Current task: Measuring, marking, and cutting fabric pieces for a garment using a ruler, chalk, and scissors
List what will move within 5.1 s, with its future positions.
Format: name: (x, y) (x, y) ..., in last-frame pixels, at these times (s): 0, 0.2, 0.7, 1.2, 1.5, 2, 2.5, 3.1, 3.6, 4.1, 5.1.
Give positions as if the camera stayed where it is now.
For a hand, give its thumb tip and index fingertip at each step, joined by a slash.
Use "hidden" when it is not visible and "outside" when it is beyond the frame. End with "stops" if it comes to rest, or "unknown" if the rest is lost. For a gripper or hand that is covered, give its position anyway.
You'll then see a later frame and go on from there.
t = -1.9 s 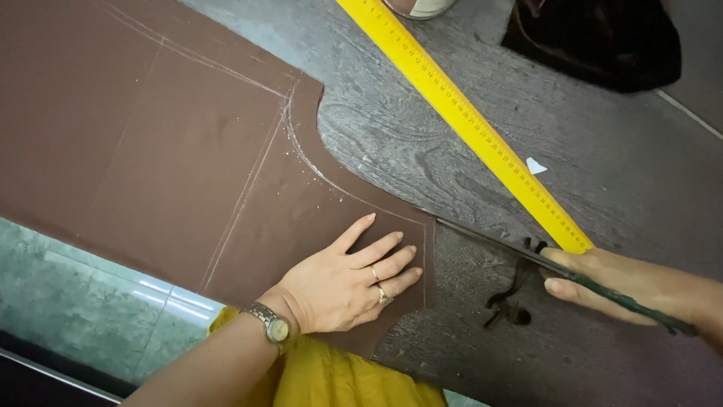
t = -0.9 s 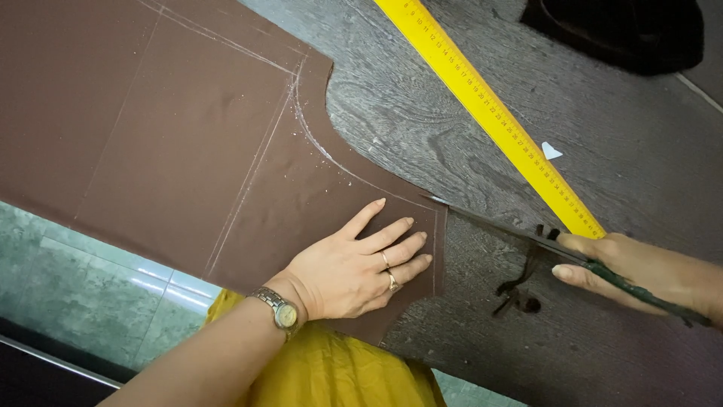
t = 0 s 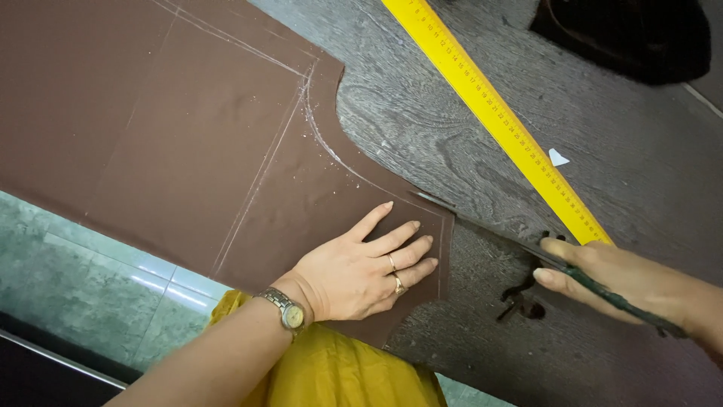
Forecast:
green-handled tailor's scissors: (548, 258) (540, 256) (533, 256) (519, 256) (514, 256) (500, 252) (488, 255) (480, 260) (466, 256) (461, 259) (435, 264)
left hand: (404, 296)/(436, 262) (404, 295)/(435, 262) (405, 296)/(434, 262) (403, 299)/(434, 262) (402, 299)/(434, 262) (352, 236)/(370, 201) (305, 172)/(305, 94) (305, 170)/(306, 93) (304, 170)/(305, 93) (305, 169)/(303, 91) (304, 167)/(294, 83)
right hand: (539, 276)/(552, 283) (528, 274)/(540, 278) (523, 276)/(542, 284) (505, 273)/(523, 277) (499, 273)/(532, 288) (492, 272)/(513, 285) (475, 271)/(482, 267) (468, 271)/(499, 288) (454, 268)/(482, 285) (450, 270)/(476, 294) (421, 265)/(444, 281)

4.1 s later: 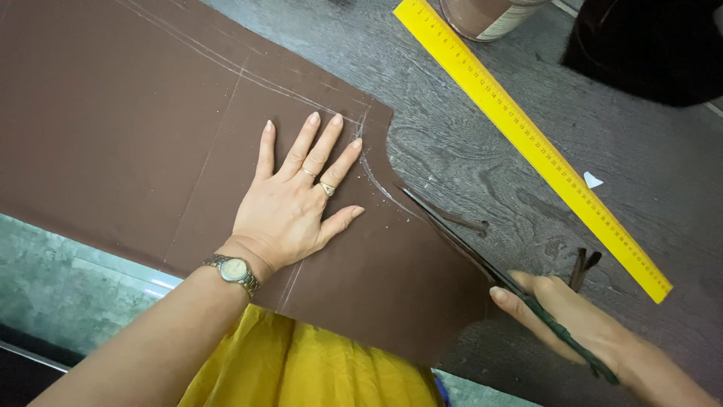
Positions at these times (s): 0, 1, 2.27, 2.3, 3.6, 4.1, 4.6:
green-handled tailor's scissors: (505, 280) (484, 288) (469, 287) (469, 288) (432, 294) (417, 290) (407, 292)
left hand: (364, 211)/(361, 140) (363, 208)/(352, 133) (351, 182)/(357, 111) (350, 179)/(361, 110) (341, 171)/(358, 97) stops
right hand: (495, 291)/(522, 313) (473, 291)/(492, 303) (449, 295)/(482, 323) (448, 296)/(481, 323) (414, 298)/(428, 343) (399, 296)/(415, 327) (388, 289)/(395, 330)

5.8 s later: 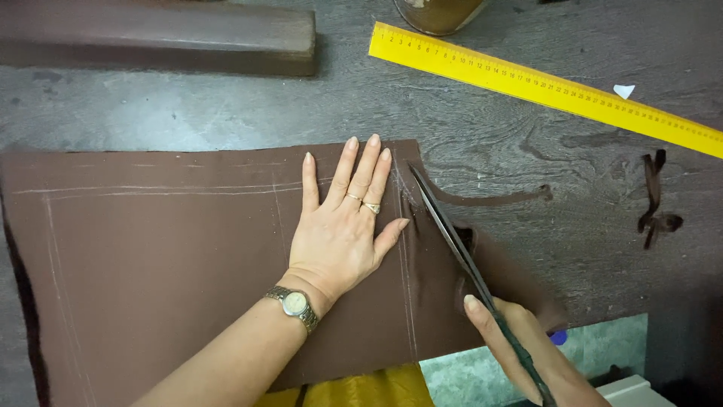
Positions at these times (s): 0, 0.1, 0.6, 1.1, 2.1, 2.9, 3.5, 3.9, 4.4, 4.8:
green-handled tailor's scissors: (480, 285) (478, 285) (467, 281) (459, 274) (518, 253) outside (686, 198) (582, 164) (535, 138) (527, 134)
curved brown fabric strip: (469, 201) (469, 201) (469, 201) (469, 201) (468, 193) (721, 154) hidden hidden hidden hidden
left hand: (407, 219)/(388, 151) (407, 220)/(389, 152) (408, 220)/(388, 152) (407, 220)/(388, 151) (410, 222)/(393, 153) outside/(713, 170) (589, 220)/(612, 166) (485, 235)/(447, 183) (407, 250)/(380, 210) (404, 249)/(380, 209)
right hand: (473, 358)/(465, 300) (462, 316)/(470, 314) (453, 290)/(461, 328) (445, 281)/(443, 317) (519, 259)/(519, 276) outside (666, 225)/(669, 227) (632, 178)/(592, 180) (556, 148)/(553, 170) (541, 150)/(518, 121)

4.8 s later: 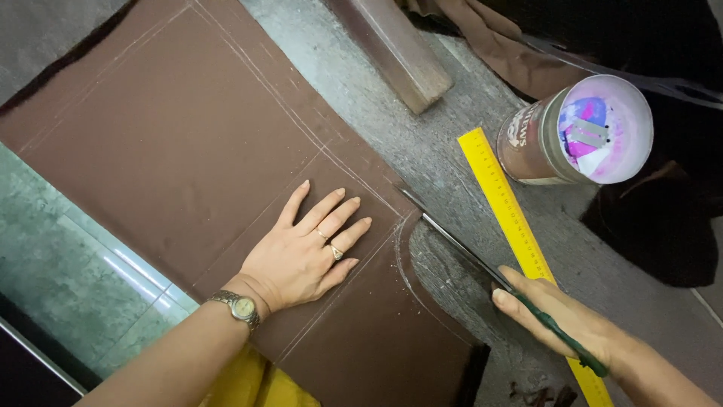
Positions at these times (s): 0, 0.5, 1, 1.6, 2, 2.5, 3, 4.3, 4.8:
green-handled tailor's scissors: (500, 280) (501, 283) (491, 275) (477, 263) (479, 264) (452, 246) (452, 245) (405, 203) (401, 203)
left hand: (357, 264)/(370, 221) (356, 265)/(370, 222) (356, 265)/(370, 222) (358, 264)/(369, 223) (357, 264)/(368, 223) (355, 265)/(366, 222) (353, 264)/(364, 221) (225, 74)/(204, 9) (223, 69)/(208, 4)
right hand: (501, 296)/(502, 269) (492, 294)/(502, 315) (485, 290)/(488, 277) (467, 273)/(476, 255) (461, 271)/(490, 293) (431, 246)/(433, 268) (435, 250)/(457, 275) (387, 206)/(407, 208) (379, 205)/(397, 224)

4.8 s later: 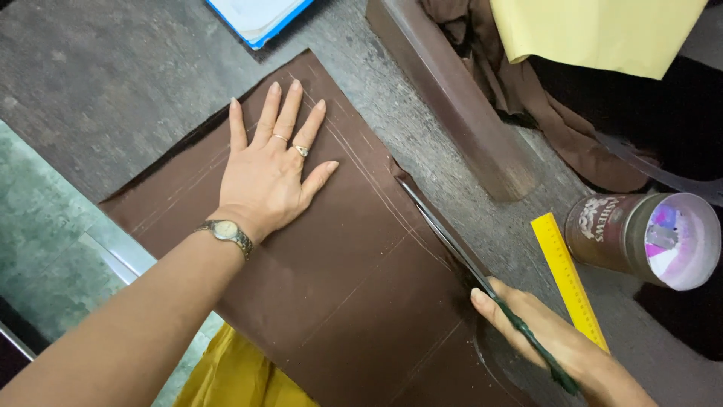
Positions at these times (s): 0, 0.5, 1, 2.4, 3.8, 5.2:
green-handled tailor's scissors: (489, 289) (516, 308) (481, 276) (494, 300) (469, 277) (453, 250)
long brown fabric strip: (407, 181) (407, 181) (407, 181) (408, 178) (403, 164) (403, 164)
left hand: (335, 162)/(324, 102) (334, 161)/(322, 102) (334, 161)/(321, 102) (416, 165)/(412, 160) (343, 159)/(333, 99) (343, 160)/(320, 93)
right hand: (471, 292)/(482, 306) (499, 306)/(548, 340) (465, 281)/(493, 295) (476, 317)/(519, 316) (449, 278)/(475, 304) (437, 261)/(447, 262)

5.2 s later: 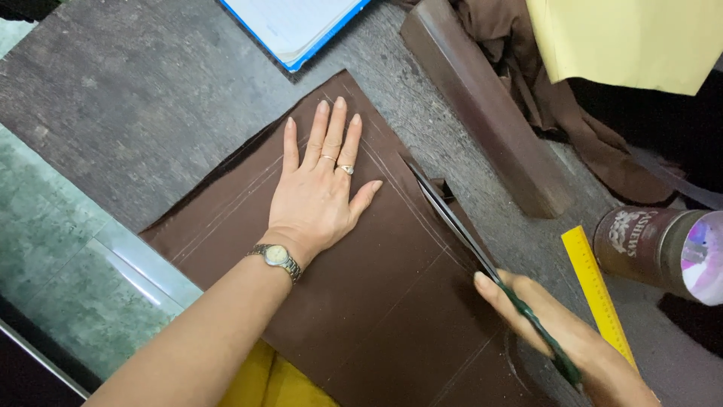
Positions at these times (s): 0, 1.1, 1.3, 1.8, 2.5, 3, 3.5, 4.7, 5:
green-handled tailor's scissors: (491, 271) (476, 239) (456, 218) (455, 213) (430, 181) (520, 268) outside (537, 400) (457, 333)
long brown fabric strip: (443, 190) (443, 190) (443, 190) (443, 190) (443, 190) (443, 190) (475, 206) outside outside
left hand: (381, 183)/(359, 117) (384, 183)/(352, 115) (382, 181)/(347, 113) (382, 180)/(348, 112) (383, 179)/(346, 110) (390, 171)/(380, 124) (505, 232)/(486, 211) (423, 239)/(440, 187) (316, 166)/(333, 106)
right hand: (479, 284)/(483, 281) (458, 245)/(485, 271) (435, 217)/(459, 252) (436, 217)/(458, 249) (409, 182)/(439, 220) (500, 270)/(534, 302) outside outside (435, 346)/(453, 367)

